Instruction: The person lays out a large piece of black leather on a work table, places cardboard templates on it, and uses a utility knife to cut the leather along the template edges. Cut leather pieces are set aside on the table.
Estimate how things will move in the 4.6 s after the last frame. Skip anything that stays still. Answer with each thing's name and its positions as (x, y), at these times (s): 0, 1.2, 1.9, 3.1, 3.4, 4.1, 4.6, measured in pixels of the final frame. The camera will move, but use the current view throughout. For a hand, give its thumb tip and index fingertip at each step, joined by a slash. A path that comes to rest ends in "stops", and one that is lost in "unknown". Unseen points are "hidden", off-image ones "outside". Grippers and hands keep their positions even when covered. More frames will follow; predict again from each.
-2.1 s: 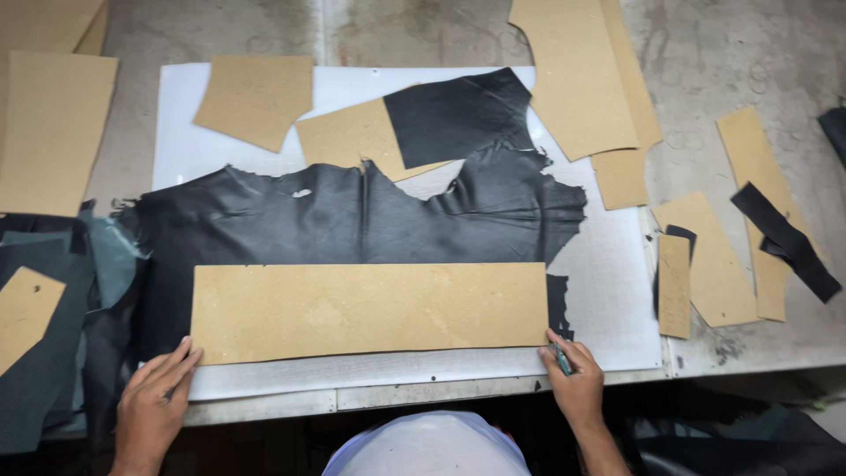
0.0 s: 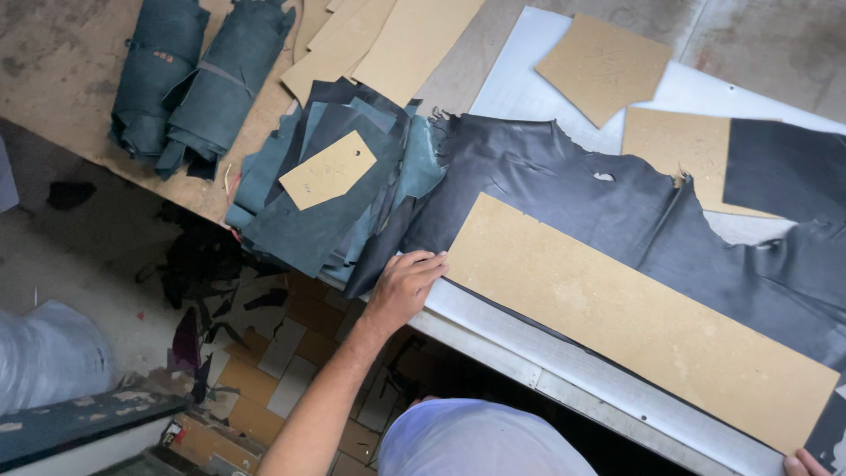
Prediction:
teal utility knife: hidden outside (500, 232) (510, 176) (628, 244) outside (488, 293)
long rectangular cardboard template: (637, 321) (624, 319) (597, 289) (590, 272) (630, 294) (675, 326) (669, 335)
left hand: (434, 277)/(446, 265) (451, 291)/(470, 276) (547, 297)/(484, 256) (552, 302)/(505, 219) (575, 305)/(523, 223) (588, 318)/(549, 247) (510, 254)/(564, 246)
right hand: (780, 431)/(788, 426) outside/(837, 468) (497, 240)/(488, 230) (514, 180)/(504, 176) (640, 256)/(630, 242) outside (497, 310)/(488, 293)

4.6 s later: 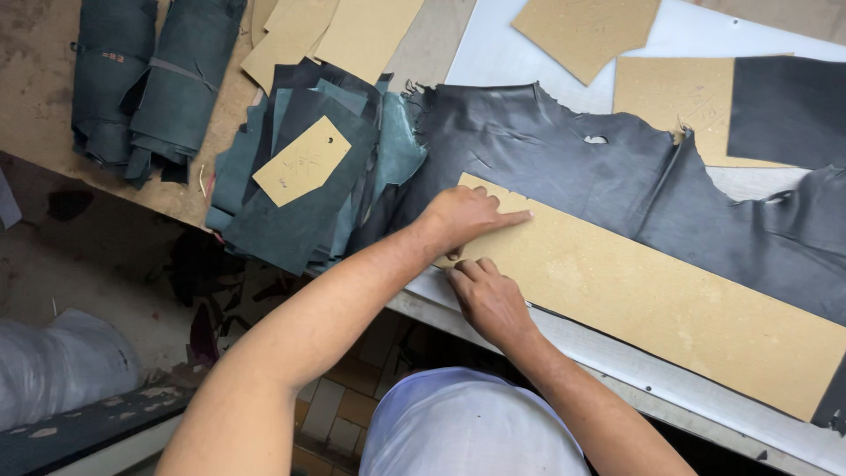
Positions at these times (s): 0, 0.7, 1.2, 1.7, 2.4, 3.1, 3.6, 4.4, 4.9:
teal utility knife: (449, 271) (704, 360) outside outside outside (706, 272) (553, 173) (623, 160) outside
long rectangular cardboard template: (641, 297) (700, 262) (721, 300) (726, 301) (760, 303) (746, 287) (631, 244) (602, 246) (638, 255)
left hand: (475, 228)/(529, 214) (473, 241)/(561, 212) (774, 386)/(803, 320) outside outside (566, 279)/(549, 228) (544, 267)/(521, 213) (538, 270)/(515, 218) (553, 259)/(535, 216)
right hand: (460, 288)/(450, 272) (713, 374)/(700, 354) outside outside outside (697, 275)/(682, 257) (556, 174)/(544, 165) (576, 189)/(557, 177) outside

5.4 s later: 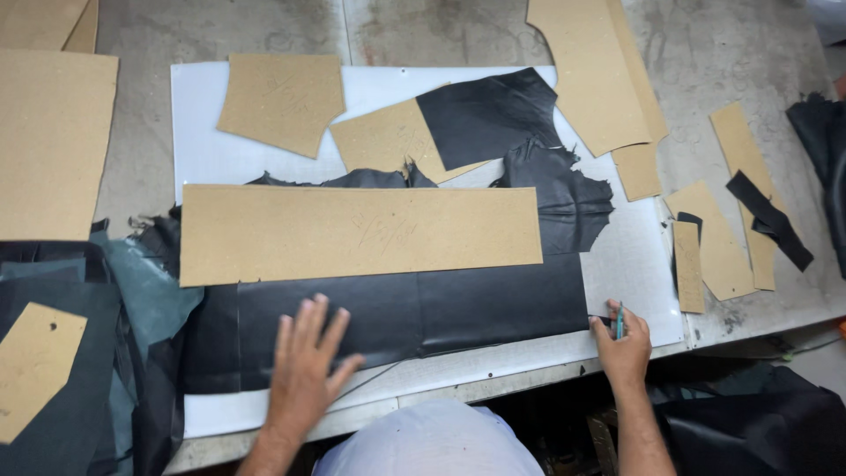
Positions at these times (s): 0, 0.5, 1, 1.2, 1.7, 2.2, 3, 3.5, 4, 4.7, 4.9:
teal utility knife: (619, 324) (613, 292) (706, 288) (659, 255) (616, 242) (565, 227) (612, 246) (596, 236) (642, 249) (575, 257) (593, 280)
long rectangular cardboard template: (362, 233) (362, 233) (362, 233) (362, 233) (362, 233) (362, 233) (362, 233) (362, 233) (362, 233) (403, 194) (421, 212)
long rectangular leather panel: (412, 317) (435, 303) (540, 299) (485, 256) (422, 232) (410, 236) (414, 235) (434, 225) (481, 256) (394, 247) (403, 262)
left hand: (363, 360)/(343, 309) (261, 356)/(252, 350) (349, 326)/(334, 333) (299, 281)/(282, 291) (451, 298)/(436, 280) (538, 371)/(531, 372) (470, 298)/(463, 252) (460, 292)/(455, 263) (307, 289)/(305, 272) (263, 231)/(212, 238) (270, 233)/(219, 240)
right hand: (602, 317)/(614, 304) (578, 292)/(594, 287) (665, 267)/(669, 262) (638, 240)/(643, 238) (582, 239)/(592, 225) (532, 236)/(539, 214) (579, 246)/(596, 242) (572, 232)/(584, 239) (631, 193)/(626, 191) (547, 259)/(571, 246) (569, 259)/(567, 256)

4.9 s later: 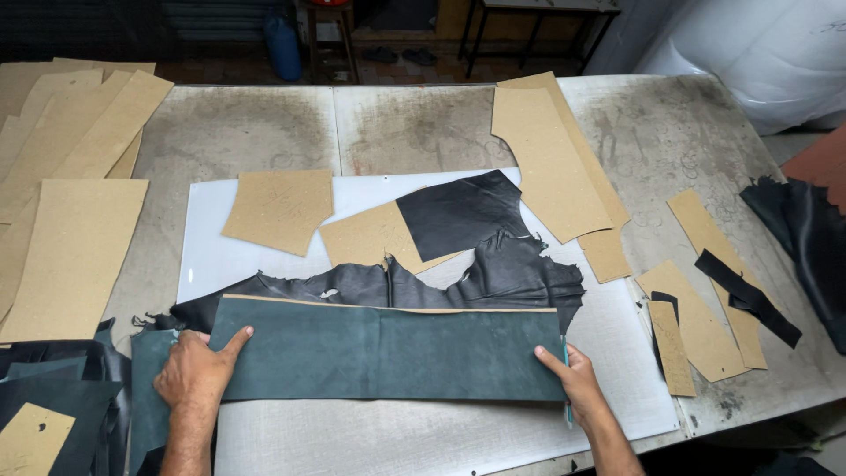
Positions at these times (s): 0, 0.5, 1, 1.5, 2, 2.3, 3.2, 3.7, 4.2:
teal utility knife: (567, 370) (704, 334) (640, 305) (599, 352) (612, 364) (623, 361) (636, 379) (630, 356) (617, 355)
long rectangular cardboard template: (390, 308) (526, 125) (585, 174) stops
large black leather hide: (370, 284) (369, 315) (376, 317) (363, 360) (364, 367) (354, 371) (363, 360) (383, 354) (386, 358)
long rectangular leather panel: (383, 354) (605, 185) (615, 175) stops
left hand: (250, 332)/(202, 340) (214, 355)/(147, 332) (141, 361)/(109, 372) (84, 415)/(54, 430) (351, 412)/(343, 366) (541, 421)/(517, 343) (592, 397)/(569, 338) (347, 377)/(310, 339) (434, 474)/(435, 395)
right hand: (540, 349)/(541, 345) (741, 289)/(722, 284) (617, 294)/(632, 287) (572, 341)/(578, 343) (582, 353)/(594, 338) (594, 348)/(598, 335) (633, 355)/(628, 346) (611, 345)/(607, 339) (607, 331)/(604, 325)

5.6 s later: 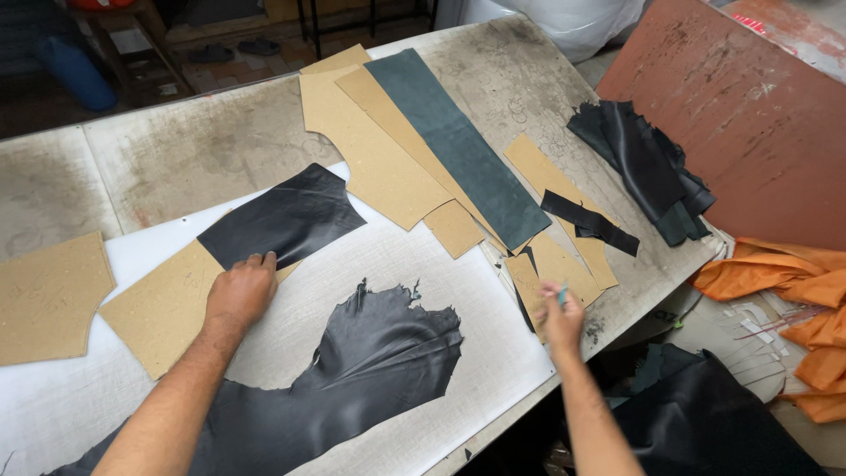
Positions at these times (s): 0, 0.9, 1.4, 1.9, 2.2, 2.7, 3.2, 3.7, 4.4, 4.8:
teal utility knife: (562, 296) (611, 291) (528, 351) (507, 362) (412, 405) (449, 382) (450, 400) (439, 422) (403, 387) (467, 356)
large black leather hide: (291, 416) (291, 416) (216, 445) (208, 450) outside outside outside outside outside (93, 468)
narrow curved cardboard template: (555, 198) (549, 189) (467, 223) (387, 234) (218, 386) outside (259, 443) (282, 412) outside outside
short shaped black leather panel: (284, 222) (206, 233) (182, 233) stops
left hand: (268, 275)/(268, 255) (262, 309)/(235, 274) (395, 441)/(364, 381) outside outside/(160, 472) outside (213, 448)/(194, 407) outside outside outside/(269, 439)
right hand: (548, 295)/(544, 286) (608, 248)/(584, 242) (522, 316)/(504, 301) (492, 343)/(477, 330) (387, 419)/(374, 394) (426, 361)/(423, 338) (424, 389)/(425, 377) (420, 400)/(421, 386) (396, 387)/(386, 369) (431, 365)/(457, 337)

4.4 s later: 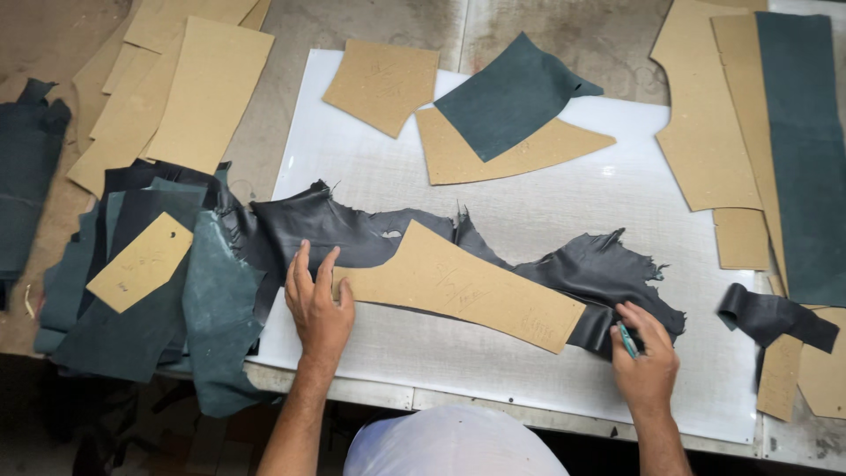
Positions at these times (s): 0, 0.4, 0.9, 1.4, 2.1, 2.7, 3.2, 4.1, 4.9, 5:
teal utility knife: (627, 340) (688, 361) (708, 363) (653, 260) (547, 275) (569, 216) (672, 363) (658, 360) (635, 353) (635, 349)
large black leather hide: (430, 227) (434, 227) (448, 226) (426, 240) (421, 238) (405, 235) (428, 228) (430, 245) (445, 249) (445, 246)
narrow curved cardboard template: (452, 284) (454, 283) (450, 286) (472, 294) (467, 289) (469, 292) (467, 284) (460, 277) (482, 289) (482, 289)
left hand: (355, 283)/(346, 255) (496, 338)/(500, 296) (506, 336)/(515, 306) (527, 345)/(534, 315) (528, 346)/(534, 316) (518, 337)/(523, 306) (521, 333)/(526, 302) (563, 330)/(581, 307) (589, 353)/(607, 324) (586, 354)/(606, 325)
right hand: (619, 335)/(621, 315) (643, 342)/(685, 337) (676, 352)/(716, 337) (624, 268)/(642, 264) (535, 279)/(536, 264) (551, 220)/(560, 223) (641, 348)/(657, 362) (637, 350)/(640, 368) (614, 340)/(617, 326) (622, 336)/(623, 323)

